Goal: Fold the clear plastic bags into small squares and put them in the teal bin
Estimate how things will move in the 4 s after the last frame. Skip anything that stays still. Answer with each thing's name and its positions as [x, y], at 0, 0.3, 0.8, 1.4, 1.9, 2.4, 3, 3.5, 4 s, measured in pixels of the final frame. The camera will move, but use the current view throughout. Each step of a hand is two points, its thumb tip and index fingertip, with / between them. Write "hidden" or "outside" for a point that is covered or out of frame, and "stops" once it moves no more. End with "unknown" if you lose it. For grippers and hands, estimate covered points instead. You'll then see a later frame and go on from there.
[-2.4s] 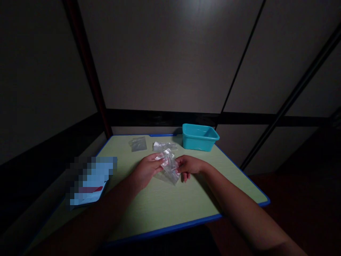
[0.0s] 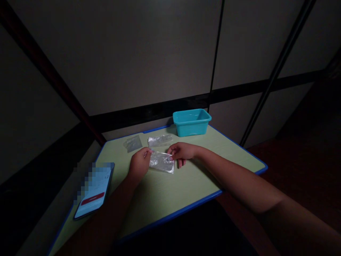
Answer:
clear plastic bag: [161, 161] [161, 162] [164, 161] [164, 162] [169, 162] stops
left hand: [151, 151]/[153, 154] [151, 151]/[152, 154] [153, 147]/[153, 149] [149, 146]/[149, 145] [171, 167]/[170, 153] [169, 164]/[169, 153] [173, 170]/[169, 153] stops
right hand: [169, 161]/[167, 157] [170, 160]/[168, 157] [171, 159]/[171, 158] [171, 157]/[169, 153] [170, 156]/[169, 152] [170, 157]/[169, 153] [172, 156]/[170, 152] [172, 157]/[171, 154] [171, 141]/[174, 143]

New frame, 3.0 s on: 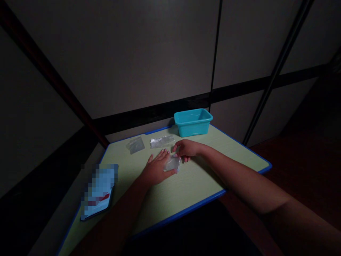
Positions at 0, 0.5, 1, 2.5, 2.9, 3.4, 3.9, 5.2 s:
left hand: [176, 171]/[171, 153] [177, 172]/[171, 153] [177, 172]/[170, 153] [169, 161]/[168, 153] [176, 178]/[180, 167] [176, 180]/[181, 169] [174, 175]/[179, 167] [164, 160]/[162, 149]
right hand: [174, 156]/[173, 153] [174, 158]/[173, 155] [173, 142]/[176, 144] [169, 150]/[171, 156] [175, 148]/[175, 144] [180, 164]/[171, 145] [179, 162]/[173, 143] [175, 156]/[172, 141]

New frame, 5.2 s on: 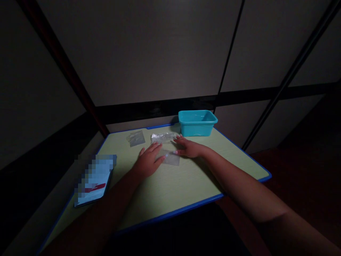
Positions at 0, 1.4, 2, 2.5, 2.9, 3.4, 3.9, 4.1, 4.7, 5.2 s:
left hand: [163, 157]/[163, 146] [171, 165]/[161, 149] [176, 160]/[169, 146] [175, 159]/[167, 149] [159, 154]/[152, 147] [158, 155]/[156, 145] [162, 159]/[163, 148] [163, 157]/[162, 145] [165, 160]/[162, 149] [166, 161]/[162, 149]
right hand: [175, 155]/[174, 139] [174, 154]/[171, 142] [168, 170]/[166, 147] [165, 173]/[165, 148] [163, 167]/[165, 147] [166, 160]/[166, 147] [176, 145]/[175, 146] [175, 147]/[174, 148] [171, 149]/[173, 148] [171, 149]/[173, 148]

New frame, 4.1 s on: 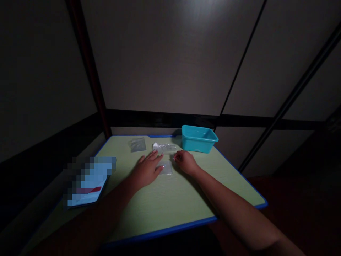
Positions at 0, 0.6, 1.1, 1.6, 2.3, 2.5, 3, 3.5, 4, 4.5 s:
right hand: [175, 159]/[174, 160] [171, 161]/[173, 160] [171, 160]/[173, 160] [170, 161]/[172, 162] [170, 162]/[172, 162] [170, 162]/[172, 161] [169, 162]/[169, 160] [171, 162]/[172, 164] [172, 157]/[174, 157] [179, 152]/[179, 153]

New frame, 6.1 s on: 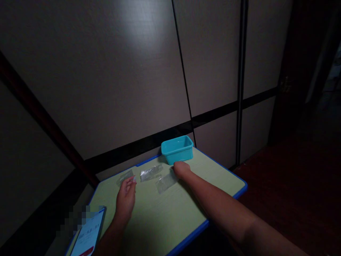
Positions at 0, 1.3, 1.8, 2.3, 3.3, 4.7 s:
clear plastic bag: [167, 182] [164, 184] [172, 175] [166, 175] [144, 174] [154, 207]
teal plastic bin: [177, 150] [164, 144] [146, 198] [157, 211] [160, 210] [160, 210]
left hand: [135, 181]/[134, 178] [152, 146]/[152, 146] [120, 212]/[114, 195] [133, 227]/[120, 213] [145, 170]/[144, 154] [148, 207]/[148, 211]

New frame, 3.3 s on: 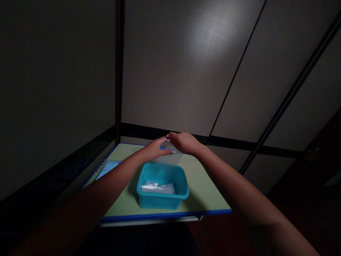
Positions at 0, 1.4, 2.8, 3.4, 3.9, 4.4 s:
clear plastic bag: [169, 154] [163, 180] [152, 190] [155, 192] [153, 190] [152, 193]
left hand: [174, 152]/[175, 142] [161, 177]/[159, 179] [153, 182]/[154, 180] [156, 186]/[155, 189] [153, 192]/[151, 192] [155, 192]/[153, 194]
right hand: [169, 141]/[170, 140] [169, 168]/[171, 161] [166, 199]/[159, 205] [164, 199]/[160, 205] [166, 199]/[157, 203] [162, 198]/[157, 202]

